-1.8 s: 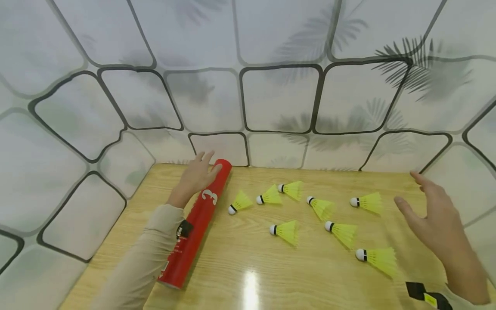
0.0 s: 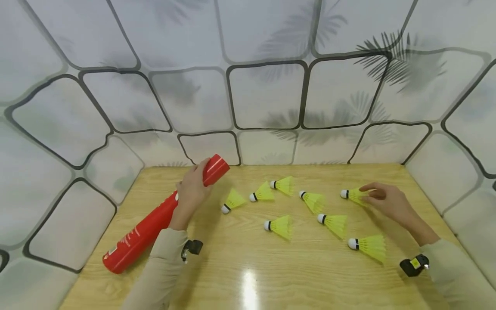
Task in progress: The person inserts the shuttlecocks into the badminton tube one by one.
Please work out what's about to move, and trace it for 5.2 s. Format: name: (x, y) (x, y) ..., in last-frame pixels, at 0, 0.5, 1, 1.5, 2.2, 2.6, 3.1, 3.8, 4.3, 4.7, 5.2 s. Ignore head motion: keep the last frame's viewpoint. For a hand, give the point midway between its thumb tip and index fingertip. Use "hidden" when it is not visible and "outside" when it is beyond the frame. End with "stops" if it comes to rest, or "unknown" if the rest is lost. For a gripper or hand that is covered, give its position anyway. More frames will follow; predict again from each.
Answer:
red badminton tube: (165, 214) (168, 203) (179, 190) (185, 190) (199, 197) (204, 198) stops
yellow shuttlecock: (355, 195) (364, 185) (365, 170) (350, 157) (330, 151) (313, 152) (291, 159) (267, 166) (263, 165) (263, 165) (259, 166)
left hand: (211, 171) (211, 173) (210, 173) (210, 179) (229, 181) (235, 182) (240, 184) (241, 184) (243, 185) (243, 185) (238, 183)
right hand: (360, 194) (374, 184) (378, 169) (367, 159) (350, 154) (334, 158) (309, 165) (279, 175) (268, 182) (267, 183) (272, 178)

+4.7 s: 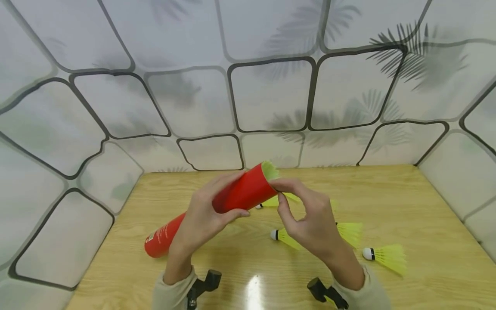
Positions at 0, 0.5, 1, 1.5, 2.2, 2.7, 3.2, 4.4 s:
red badminton tube: (211, 210) (208, 209) (189, 208) (167, 210) (160, 210) (164, 210) (176, 209) (206, 208)
yellow shuttlecock: (270, 173) (265, 172) (244, 168) (226, 168) (220, 171) (223, 172) (236, 172) hidden
yellow shuttlecock: (235, 213) (235, 213) (235, 213) (235, 213) (231, 215) (236, 209) (257, 188) (295, 177)
left hand: (248, 194) (242, 191) (222, 186) (206, 184) (199, 184) (202, 186) (215, 187) (240, 193)
right hand: (275, 192) (280, 186) (273, 188) (249, 197) (236, 212) (243, 204) (266, 188) (307, 183)

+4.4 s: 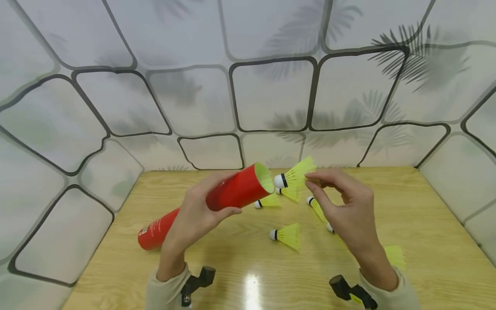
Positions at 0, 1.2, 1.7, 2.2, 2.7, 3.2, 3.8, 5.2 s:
yellow shuttlecock: (295, 176) (279, 175) (274, 177) (271, 178) (264, 178) hidden hidden hidden
left hand: (240, 192) (250, 195) (249, 196) (248, 197) (242, 192) stops
right hand: (307, 182) (281, 194) (276, 197) (275, 197) (292, 189) (338, 203) (395, 237) (397, 254)

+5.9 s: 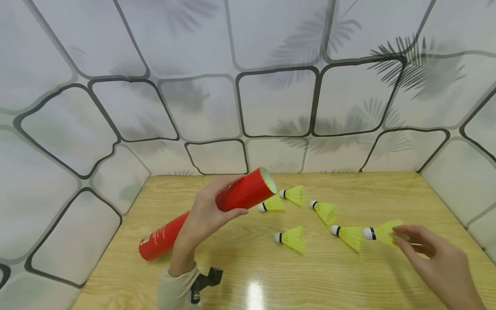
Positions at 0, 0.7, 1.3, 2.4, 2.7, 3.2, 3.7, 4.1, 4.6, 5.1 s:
yellow shuttlecock: (384, 232) (358, 212) (338, 196) (302, 172) (292, 170) (277, 175) (275, 179) (274, 181) (271, 182) hidden
right hand: (394, 235) (370, 217) (353, 203) (319, 181) (309, 179) (288, 186) (278, 193) (280, 196) (284, 193) (294, 203)

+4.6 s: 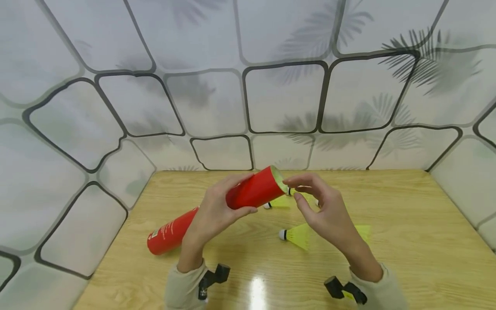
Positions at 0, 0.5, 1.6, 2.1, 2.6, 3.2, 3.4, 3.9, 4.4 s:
yellow shuttlecock: (295, 235) (295, 235) (294, 233) (299, 224) (305, 210) (315, 191) (315, 187) (318, 177) (313, 174)
right hand: (290, 190) (300, 201) (295, 230) (301, 221) (309, 208) (321, 190) (324, 186) (327, 178) (324, 178)

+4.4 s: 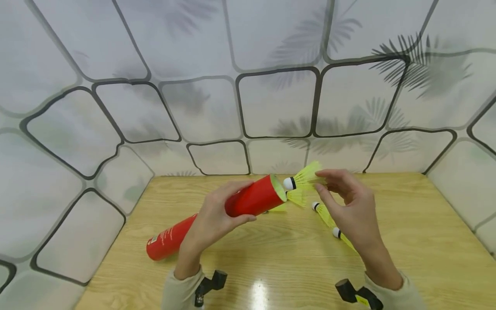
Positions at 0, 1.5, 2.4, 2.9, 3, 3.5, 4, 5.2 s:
yellow shuttlecock: (304, 178) (281, 185) (278, 186) stops
right hand: (316, 182) (285, 197) (283, 202) (292, 192) (298, 192) (328, 206) (350, 222) (356, 238)

